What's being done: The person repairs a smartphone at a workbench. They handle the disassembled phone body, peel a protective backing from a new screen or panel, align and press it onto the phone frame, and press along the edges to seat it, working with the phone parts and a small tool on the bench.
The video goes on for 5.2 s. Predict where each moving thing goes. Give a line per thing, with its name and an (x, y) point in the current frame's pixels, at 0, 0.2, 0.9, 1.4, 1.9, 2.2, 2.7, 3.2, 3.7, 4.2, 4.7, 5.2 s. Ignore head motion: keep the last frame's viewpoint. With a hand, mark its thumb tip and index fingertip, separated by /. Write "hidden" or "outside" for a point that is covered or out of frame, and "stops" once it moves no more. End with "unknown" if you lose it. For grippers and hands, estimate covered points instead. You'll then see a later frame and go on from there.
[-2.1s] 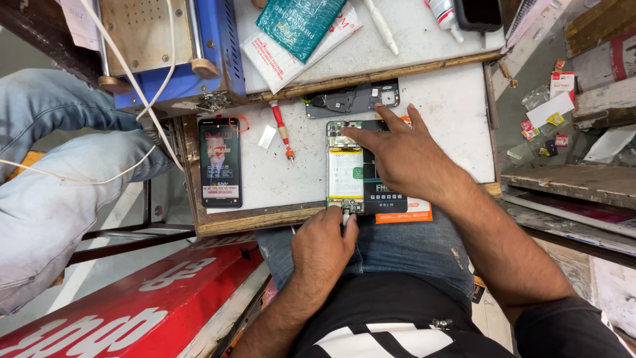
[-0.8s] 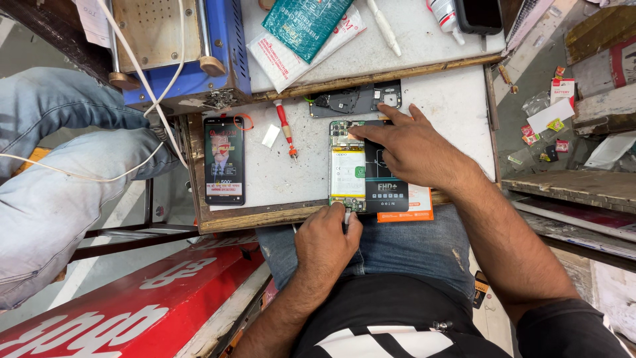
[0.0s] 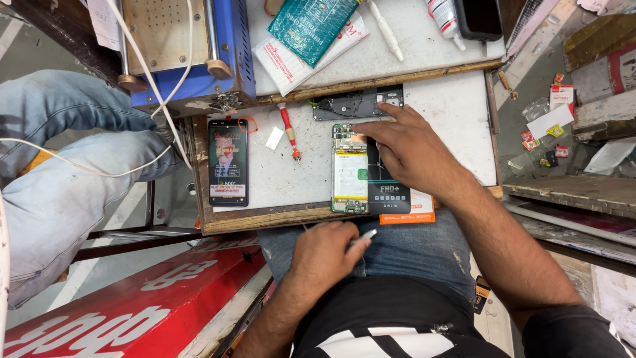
disassembled phone body: (350, 169) (350, 169) (350, 169) (350, 169) (350, 169) (350, 169) (372, 166) (372, 164) (372, 164) (374, 161) (376, 160) (375, 154)
FHD+ replacement screen: (388, 171) (388, 171) (388, 171) (388, 171) (388, 171) (388, 171) (412, 164) (413, 163) (412, 162) (413, 158) (423, 150) (442, 136)
orange and white packet: (420, 201) (420, 201) (420, 201) (420, 201) (420, 201) (420, 201) (420, 201) (420, 201) (420, 201) (420, 201) (437, 165) (454, 135)
left hand: (364, 236)/(353, 232) (356, 175)/(356, 166) (373, 151)/(372, 149) (379, 149)/(379, 146) (377, 149)/(379, 143) (376, 149)/(376, 138) (362, 173)/(362, 167) (359, 176)/(359, 168) (360, 175)/(360, 167) (363, 174)/(362, 167) (367, 174)/(363, 163) (397, 187)/(381, 147)
right hand: (387, 145)/(358, 127) (399, 134)/(380, 113) (442, 150)/(433, 132) (440, 147)/(432, 130) (444, 147)/(436, 130) (424, 178)/(410, 168) (391, 219)/(385, 208) (391, 213)/(384, 208) (392, 208)/(390, 202) (408, 214)/(393, 187) (406, 212)/(410, 177) (431, 195)/(435, 160)

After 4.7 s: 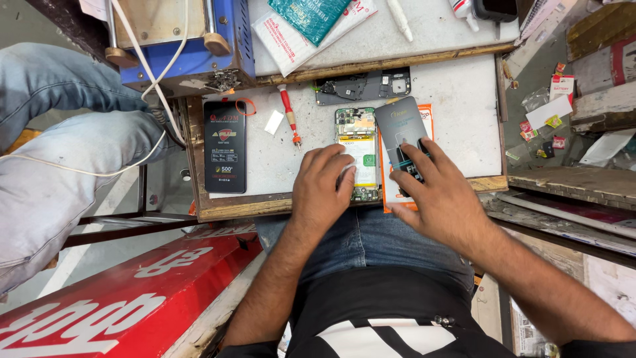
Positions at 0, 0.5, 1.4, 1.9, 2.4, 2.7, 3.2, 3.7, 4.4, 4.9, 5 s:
disassembled phone body: (357, 153) (355, 147) (377, 131) (375, 124) (366, 124) (363, 126) (363, 127) (358, 128) (358, 133) (353, 151) (355, 152)
old black phone display: hidden hidden (378, 136) (376, 127) (368, 128) (366, 129) (366, 130) (362, 133) (365, 135) hidden hidden
FHD+ replacement screen: (405, 143) (424, 128) (423, 134) stops
orange and white packet: (417, 157) (436, 127) stops
small metal pry blade: (273, 122) (273, 122) (273, 122) (274, 121) (332, 112) (329, 114) (331, 115) (325, 125) (319, 146) hidden hidden
left hand: (353, 170)/(348, 158) (383, 183)/(365, 142) (308, 151)/(309, 135) (279, 127)/(271, 122) (331, 118)/(331, 103) (330, 122)/(327, 107) (335, 127)/(333, 112) (324, 127)/(328, 114) (328, 144)/(331, 130) (340, 165)/(339, 154) (343, 169)/(340, 158)
right hand: (392, 208)/(396, 173) (417, 190)/(420, 154) (379, 124)/(373, 107) (361, 128)/(391, 85) (343, 123)/(381, 96) (341, 126)/(378, 98) (342, 126)/(376, 101) (342, 138)/(374, 115) (341, 148)/(362, 131) (343, 155)/(368, 146) (343, 154)/(368, 146)

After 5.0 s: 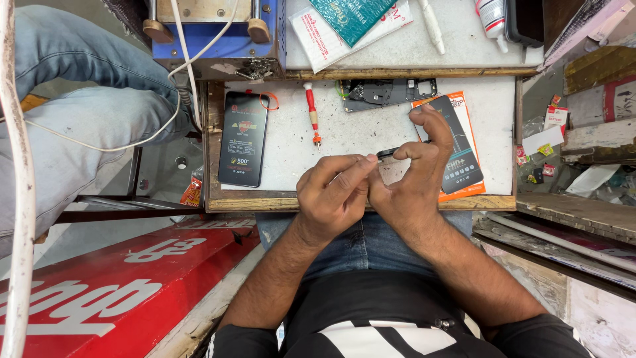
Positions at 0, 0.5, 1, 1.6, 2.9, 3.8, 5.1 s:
disassembled phone body: (392, 152) (389, 150) (389, 142) (392, 142) (402, 143) (491, 103) (457, 138)
old black phone display: hidden hidden (388, 144) (391, 144) (401, 148) (479, 104) (437, 137)
small metal pry blade: hidden hidden (369, 158) (371, 161) hidden (354, 172) (369, 118)
left hand: (371, 167)/(374, 156) (372, 162)/(375, 150) (364, 161)/(370, 147) (360, 167)/(367, 154) (370, 156)/(375, 147) (357, 173)/(350, 164) (377, 134)/(370, 108)
right hand: (369, 152)/(399, 147) (370, 154)/(397, 144) (404, 161)/(403, 137) (385, 150)/(407, 139) (429, 153)/(391, 108) (533, 109)/(508, 51) (474, 117)/(472, 90)

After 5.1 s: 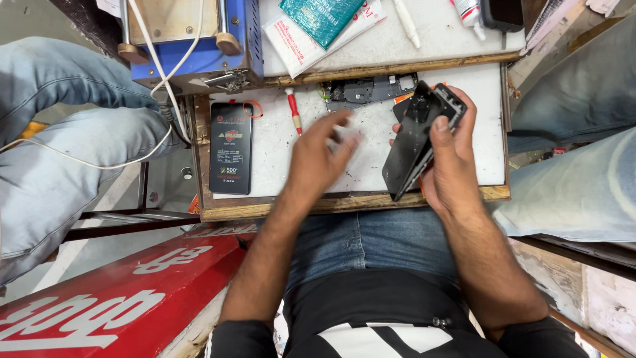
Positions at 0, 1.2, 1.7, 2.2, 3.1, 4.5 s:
disassembled phone body: (433, 139) (389, 132) (390, 132) (394, 134) (408, 144) (384, 153)
old black phone display: (413, 139) (373, 132) (369, 127) (361, 129) (294, 159) (275, 179)
small metal pry blade: (348, 124) (366, 130) hidden hidden hidden hidden
left hand: (358, 139)/(350, 114) (377, 173)/(363, 121) (376, 168)/(358, 126) (374, 167)/(350, 129) (331, 186)/(301, 126) (323, 194)/(280, 145)
right hand: (444, 118)/(446, 89) (381, 115)/(401, 82) (382, 111)/(403, 79) (388, 112)/(409, 80) (422, 160)/(433, 95) (402, 165)/(407, 114)

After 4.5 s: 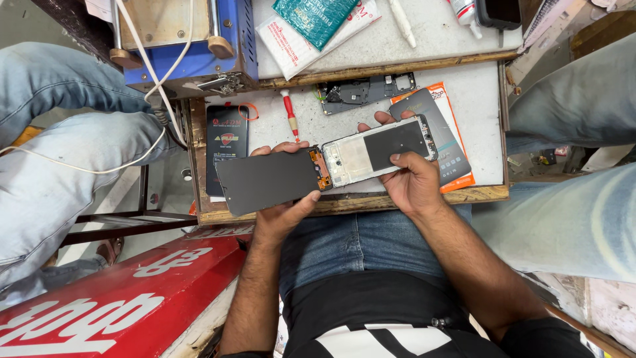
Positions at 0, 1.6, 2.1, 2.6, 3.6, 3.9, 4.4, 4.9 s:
right hand: (397, 163)/(400, 112) (387, 166)/(392, 113) (389, 173)/(403, 117) (393, 172)/(412, 121) (392, 172)/(409, 121) (391, 172)/(408, 122) (390, 172)/(406, 122) (385, 178)/(405, 131)

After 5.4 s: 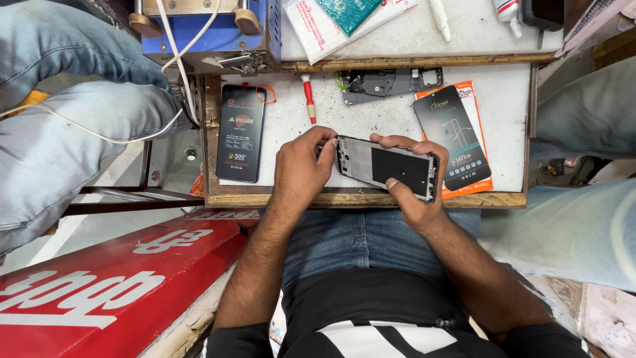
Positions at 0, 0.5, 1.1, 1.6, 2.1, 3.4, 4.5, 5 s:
disassembled phone body: (388, 167) (379, 173) (381, 172) (389, 161) (380, 159) (382, 150) hidden outside
orange and white packet: (474, 130) (474, 130) (474, 130) (474, 130) (474, 130) (474, 130) (474, 130) (464, 122)
left hand: (335, 142)/(332, 137) (334, 143)/(325, 141) (332, 144)/(325, 138) (316, 153)/(314, 153) (319, 156)/(368, 150) (356, 185)/(373, 150) outside (298, 124)/(300, 118)
right hand: (393, 181)/(412, 148) (384, 185)/(402, 161) (387, 183)/(402, 156) (397, 176)/(418, 128) (398, 160)/(380, 122) (406, 130)/(395, 123) (380, 165)/(371, 161) (438, 166)/(464, 132)

